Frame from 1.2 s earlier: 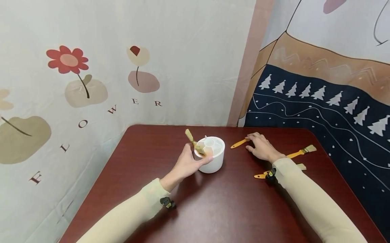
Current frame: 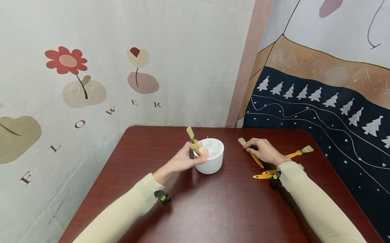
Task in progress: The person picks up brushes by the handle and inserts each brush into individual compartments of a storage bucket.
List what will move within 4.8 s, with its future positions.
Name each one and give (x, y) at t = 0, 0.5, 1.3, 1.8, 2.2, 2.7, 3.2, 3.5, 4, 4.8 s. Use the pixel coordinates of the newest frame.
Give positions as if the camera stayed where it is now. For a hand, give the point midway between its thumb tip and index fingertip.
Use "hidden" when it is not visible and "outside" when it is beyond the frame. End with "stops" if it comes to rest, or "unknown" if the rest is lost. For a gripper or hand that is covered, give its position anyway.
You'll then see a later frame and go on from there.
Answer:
yellow-handled paintbrush: (250, 152) (250, 152) (250, 151) (250, 151) (250, 150) (248, 149) (248, 148) (247, 148) (244, 147) (238, 145)
right hand: (241, 149) (241, 145) (241, 147) (242, 148) (241, 146) (240, 145) (239, 143) (238, 142) (235, 141) (231, 140)

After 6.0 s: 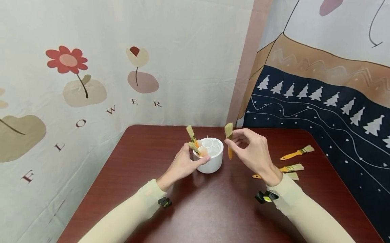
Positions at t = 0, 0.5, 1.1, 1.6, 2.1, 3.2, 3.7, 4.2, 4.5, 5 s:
yellow-handled paintbrush: (230, 141) (226, 139) (224, 138) (222, 138) (217, 144) (213, 148) (209, 150) (201, 151) stops
right hand: (224, 140) (222, 138) (219, 137) (217, 139) (213, 145) (210, 154) (211, 153) (218, 154) (223, 153) (238, 151)

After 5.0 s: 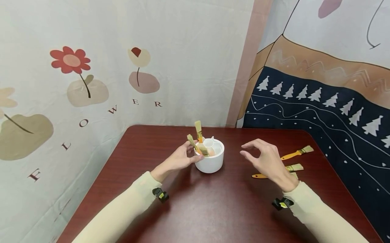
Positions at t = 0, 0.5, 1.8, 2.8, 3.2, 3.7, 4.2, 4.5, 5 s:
yellow-handled paintbrush: (264, 176) (264, 176) (272, 173) (272, 176) (268, 174) (263, 169) (258, 164) (255, 160) (249, 152)
right hand: (237, 151) (250, 154) (271, 177) (270, 180) (268, 179) (263, 174) (260, 169) (258, 166) (253, 159)

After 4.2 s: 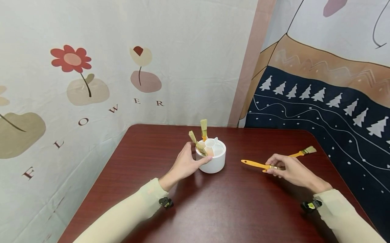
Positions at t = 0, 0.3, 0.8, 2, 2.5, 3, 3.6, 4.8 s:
yellow-handled paintbrush: (266, 167) (263, 163) (258, 157) (252, 147) (246, 143) (242, 140) (230, 140) (218, 147)
right hand: (263, 170) (260, 166) (256, 160) (248, 147) (244, 143) (239, 139) (227, 142) (214, 151)

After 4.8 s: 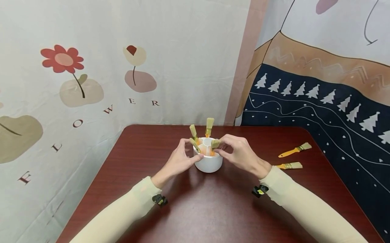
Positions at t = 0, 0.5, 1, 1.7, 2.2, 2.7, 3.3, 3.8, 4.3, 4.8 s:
yellow-handled paintbrush: (215, 146) (212, 149) (209, 150) (201, 150) stops
right hand: (210, 150) (207, 155) (206, 157) (212, 156) (218, 157) (224, 158) (233, 161) (244, 161) (256, 163) (265, 166)

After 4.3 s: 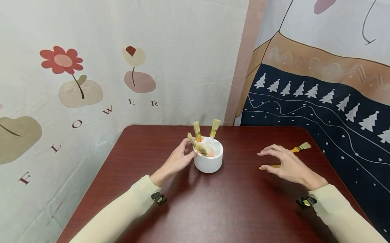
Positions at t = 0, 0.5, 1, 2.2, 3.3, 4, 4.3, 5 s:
yellow-handled paintbrush: (275, 167) (275, 167) (280, 166) (279, 168) (272, 168) (263, 160) (260, 158) (255, 156)
right hand: (255, 163) (265, 166) (273, 168) (280, 170) (274, 171) (267, 162) (265, 159) (260, 155)

